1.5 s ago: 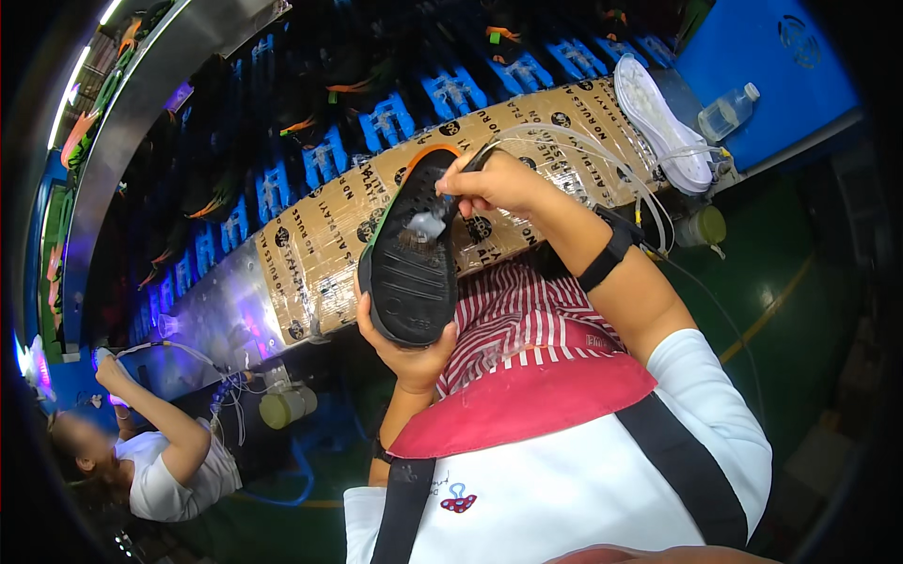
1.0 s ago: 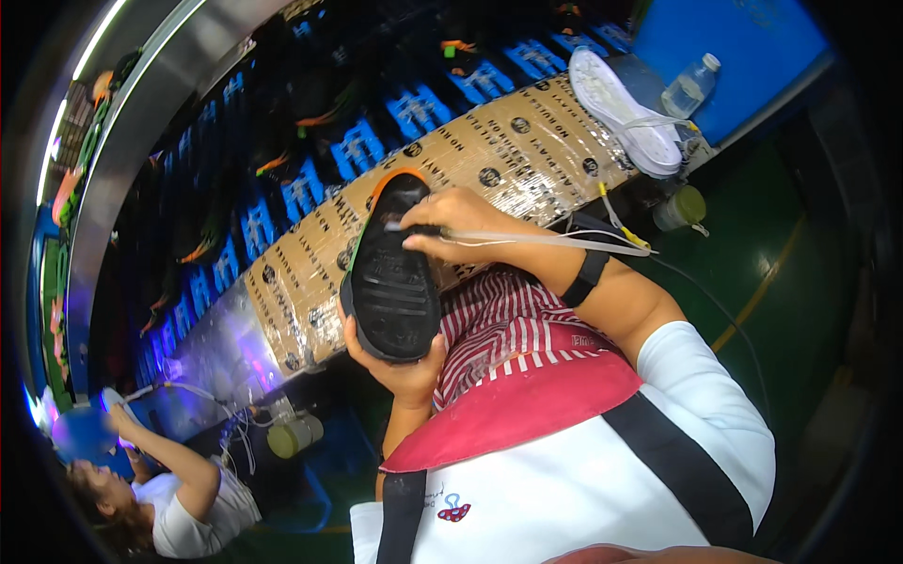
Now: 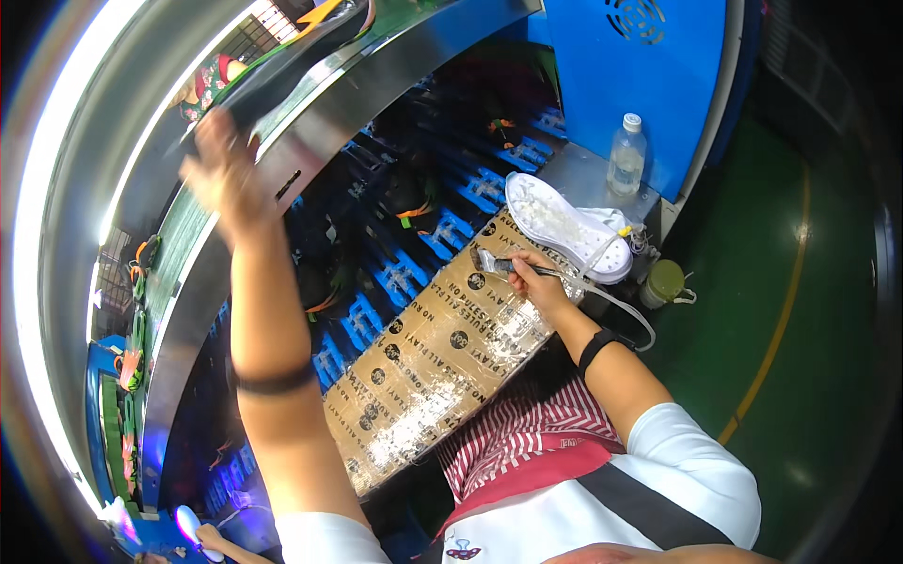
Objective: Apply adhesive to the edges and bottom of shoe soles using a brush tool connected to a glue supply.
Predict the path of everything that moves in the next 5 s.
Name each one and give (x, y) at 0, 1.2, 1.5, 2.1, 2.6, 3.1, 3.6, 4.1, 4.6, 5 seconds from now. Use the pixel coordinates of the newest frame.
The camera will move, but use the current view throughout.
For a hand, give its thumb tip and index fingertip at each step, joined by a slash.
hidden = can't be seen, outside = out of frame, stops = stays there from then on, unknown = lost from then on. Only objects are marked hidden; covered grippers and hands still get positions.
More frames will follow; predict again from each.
glue brush with hose: (511, 265) (521, 264) (506, 265) (528, 278) (505, 330) (448, 392) (424, 455) (424, 441) (430, 444) (430, 455)
black sole with orange-green trim: (282, 68) (146, 276) (146, 276) (146, 276) (146, 276) (146, 276) (146, 276) (146, 276) (146, 276) hidden
black sole with orange-green trim: hidden (136, 343) (120, 360) (382, 398) (388, 390) (426, 398) (430, 398) (421, 410) (408, 411) (389, 409)
left hand: (208, 128)/(206, 123) (144, 361)/(121, 370) (137, 389)/(127, 393) (399, 468)/(378, 459) (384, 415)/(407, 393) (416, 424)/(456, 397) (431, 438)/(459, 411) (421, 441)/(448, 416) (411, 443)/(439, 418) (394, 449)/(425, 412)
right hand: (512, 261)/(506, 261) (524, 260)/(520, 257) (509, 260)/(505, 258) (538, 274)/(526, 270) (516, 329)/(507, 320) (455, 396)/(448, 381) (432, 452)/(414, 444) (434, 450)/(420, 441) (436, 454)/(424, 444) (441, 465)/(427, 453)

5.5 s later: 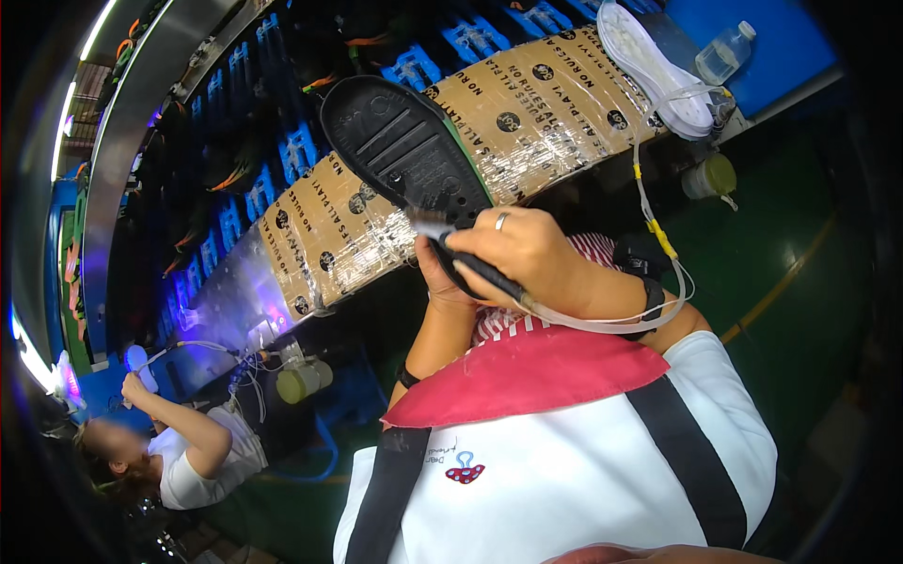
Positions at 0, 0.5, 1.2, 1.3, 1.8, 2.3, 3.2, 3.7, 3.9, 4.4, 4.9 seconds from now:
glue brush with hose: (466, 255) (468, 289) (483, 293) (482, 269) (492, 298) (490, 289) (501, 287) (524, 167) (527, 155) (491, 148) (486, 156)
black sole with orange-green trim: (409, 176) (382, 181) (367, 168) (371, 163) (440, 163) (491, 183) (484, 197) (413, 214) (440, 220) (465, 215) (460, 210)
left hand: (411, 238)/(458, 203) (378, 235)/(428, 181) (349, 240)/(420, 180) (349, 237)/(425, 182) (387, 220)/(425, 188) (432, 206)/(462, 192) (433, 193)/(461, 194) (356, 227)/(407, 187) (396, 245)/(451, 213) (421, 248)/(480, 217) unknown
right hand: (472, 261)/(465, 239) (481, 304)/(467, 280) (491, 308)/(469, 284) (490, 296)/(470, 269) (502, 316)/(480, 298) (505, 313)/(485, 296) (512, 297)/(495, 284) (546, 177)/(529, 151) (539, 166)/(526, 147) (479, 157)/(482, 140) (472, 173)/(473, 151)

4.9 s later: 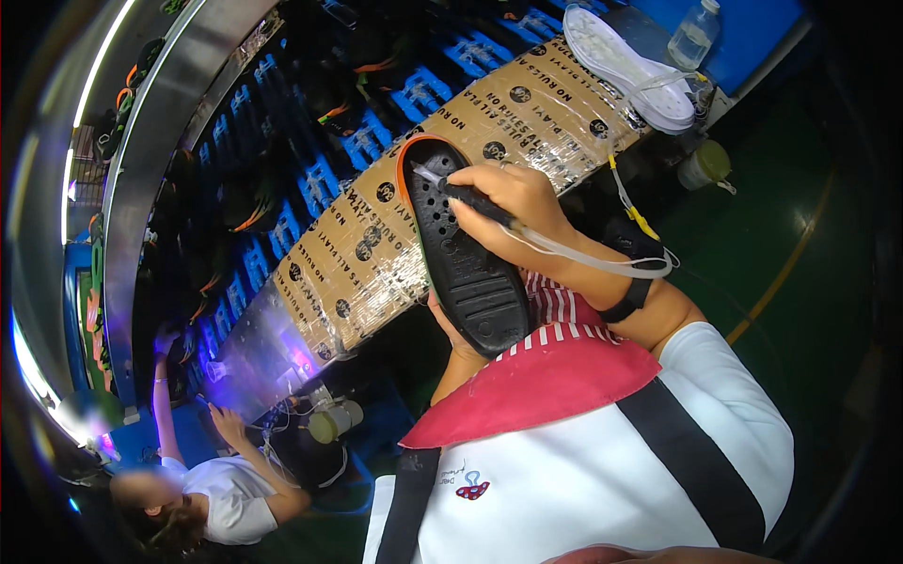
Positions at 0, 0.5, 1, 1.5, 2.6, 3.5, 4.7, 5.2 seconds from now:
glue brush with hose: (468, 196) (471, 213) (451, 251) (455, 303) (483, 335) (485, 317) (500, 295) (498, 303)
black sole with orange-green trim: (459, 245) (452, 240) (446, 235) (404, 226) (370, 217) (461, 208) (452, 251) (445, 262)
right hand: (458, 215)/(456, 193) (455, 225)/(453, 205) (449, 266)/(446, 247) (454, 309)/(441, 291) (493, 355)/(471, 340) (503, 332)/(482, 321) (519, 304)/(492, 305) (514, 308)/(493, 304)

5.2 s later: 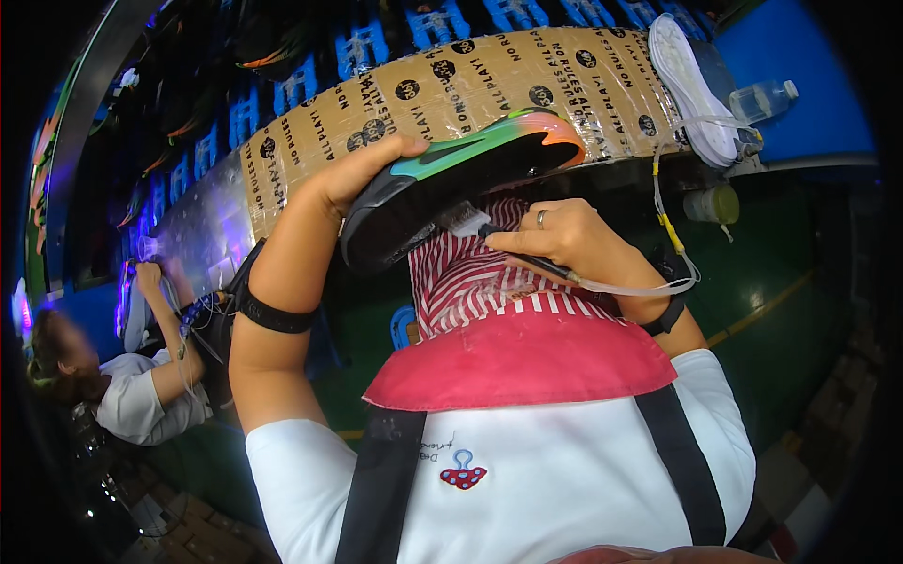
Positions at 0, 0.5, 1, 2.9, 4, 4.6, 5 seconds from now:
glue brush with hose: (505, 241) (545, 156) (578, 127) (619, 114) (565, 63) (624, 101) (633, 129)
black sole with orange-green trim: (454, 179) (470, 169) (485, 150) hidden hidden hidden hidden
black sole with orange-green trim: hidden hidden hidden hidden hidden (391, 133) (422, 138)
left hand: (420, 137)/(437, 157) (420, 150)/(457, 151) (427, 137)/(469, 134) unknown
right hand: (519, 252)/(501, 240) (543, 165)/(537, 152) (568, 132)/(570, 111) (632, 118)/(627, 110) (578, 67)/(570, 59) (639, 109)/(629, 100) (646, 137)/(636, 124)

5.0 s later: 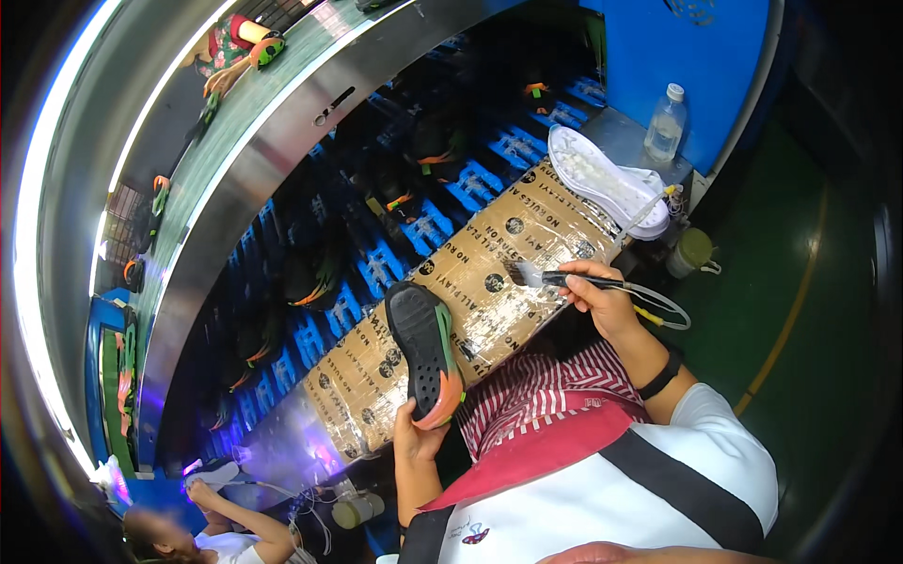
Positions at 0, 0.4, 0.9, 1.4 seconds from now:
glue brush with hose: (559, 278) (558, 284) (477, 327) (462, 340)
black sole with orange-green trim: (425, 352) (438, 344) (472, 351) (474, 352)
left hand: (405, 398)/(423, 382) (431, 371)/(462, 344) (450, 374)/(491, 345) (461, 376)/(489, 350)
right hand: (570, 278)/(562, 269) (571, 287)/(562, 276) (479, 336)/(475, 322) (468, 356)/(458, 340)

